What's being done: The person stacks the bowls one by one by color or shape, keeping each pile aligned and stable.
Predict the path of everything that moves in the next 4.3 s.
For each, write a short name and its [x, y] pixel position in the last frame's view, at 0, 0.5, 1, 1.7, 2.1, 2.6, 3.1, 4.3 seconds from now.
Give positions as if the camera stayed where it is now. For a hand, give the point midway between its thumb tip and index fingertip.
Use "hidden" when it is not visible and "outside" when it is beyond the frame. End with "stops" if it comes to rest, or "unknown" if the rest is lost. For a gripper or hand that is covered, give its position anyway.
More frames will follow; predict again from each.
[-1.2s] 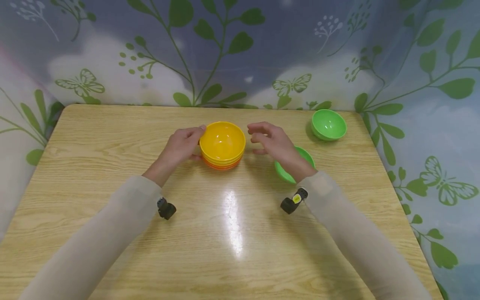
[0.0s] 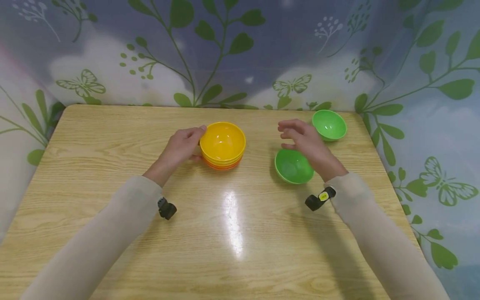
green plastic bowl: [294, 166] [294, 166] [294, 166] [294, 166] [294, 166] [295, 165] [294, 165] [281, 145]
right hand: [279, 128] [290, 128] [294, 134] [295, 142] [297, 146] [299, 149] [300, 150] [293, 135]

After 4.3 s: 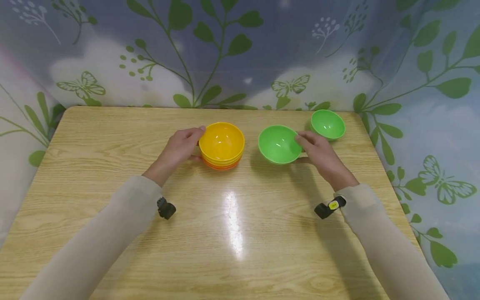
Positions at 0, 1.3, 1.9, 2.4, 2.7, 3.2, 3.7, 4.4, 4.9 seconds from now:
green plastic bowl: [280, 145] [263, 129] [253, 128] [245, 128] [241, 128] [234, 128] [231, 130] [223, 137] [222, 137]
right hand: [291, 135] [277, 121] [267, 120] [260, 120] [256, 121] [250, 120] [248, 122] [243, 127] [242, 129]

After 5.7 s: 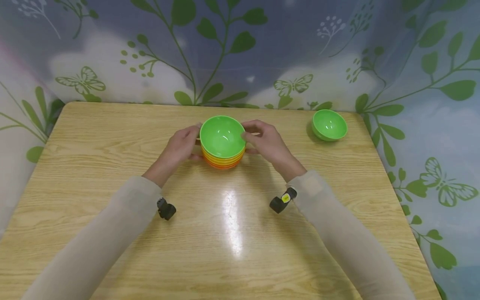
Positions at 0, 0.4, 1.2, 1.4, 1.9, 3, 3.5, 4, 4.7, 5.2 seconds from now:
right hand: [241, 131] [241, 130] [242, 130] [242, 130] [243, 131] [242, 130] [242, 131] [243, 132] [254, 135] [266, 135]

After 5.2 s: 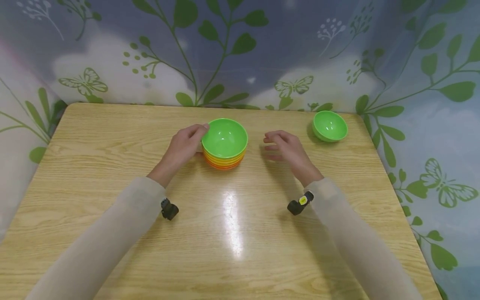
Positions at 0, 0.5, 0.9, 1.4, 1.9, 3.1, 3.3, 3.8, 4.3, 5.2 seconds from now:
right hand: [267, 136] [278, 135] [286, 135] [298, 134] [306, 134] [326, 134] [330, 136] [336, 138] [337, 140] [336, 134]

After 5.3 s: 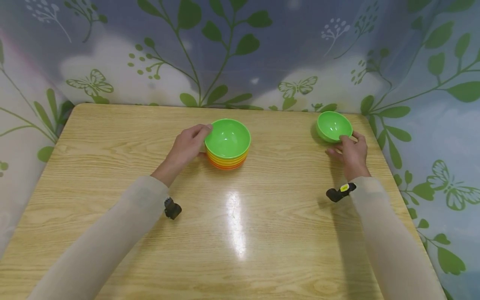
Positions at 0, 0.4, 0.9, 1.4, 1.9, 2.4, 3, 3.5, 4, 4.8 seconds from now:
green plastic bowl: [335, 127] [334, 127] [333, 127] [329, 128] [320, 128] [311, 127] [302, 124] [294, 121] [287, 117] [276, 117]
right hand: [341, 135] [340, 134] [340, 134] [336, 134] [328, 133] [320, 130] [311, 126] [303, 122] [299, 119] [290, 117]

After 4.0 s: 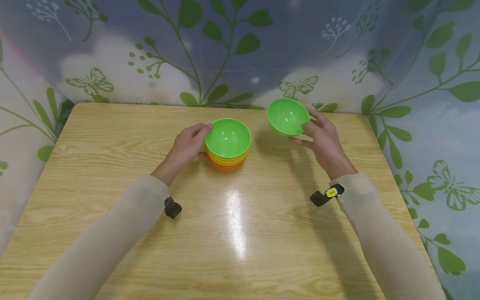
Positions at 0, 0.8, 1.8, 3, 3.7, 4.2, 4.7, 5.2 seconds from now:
green plastic bowl: [288, 117] [277, 116] [261, 117] [244, 122] [239, 127] [234, 130] [231, 133] [230, 134]
right hand: [300, 118] [290, 117] [277, 117] [260, 118] [254, 121] [250, 123] [247, 125] [246, 127]

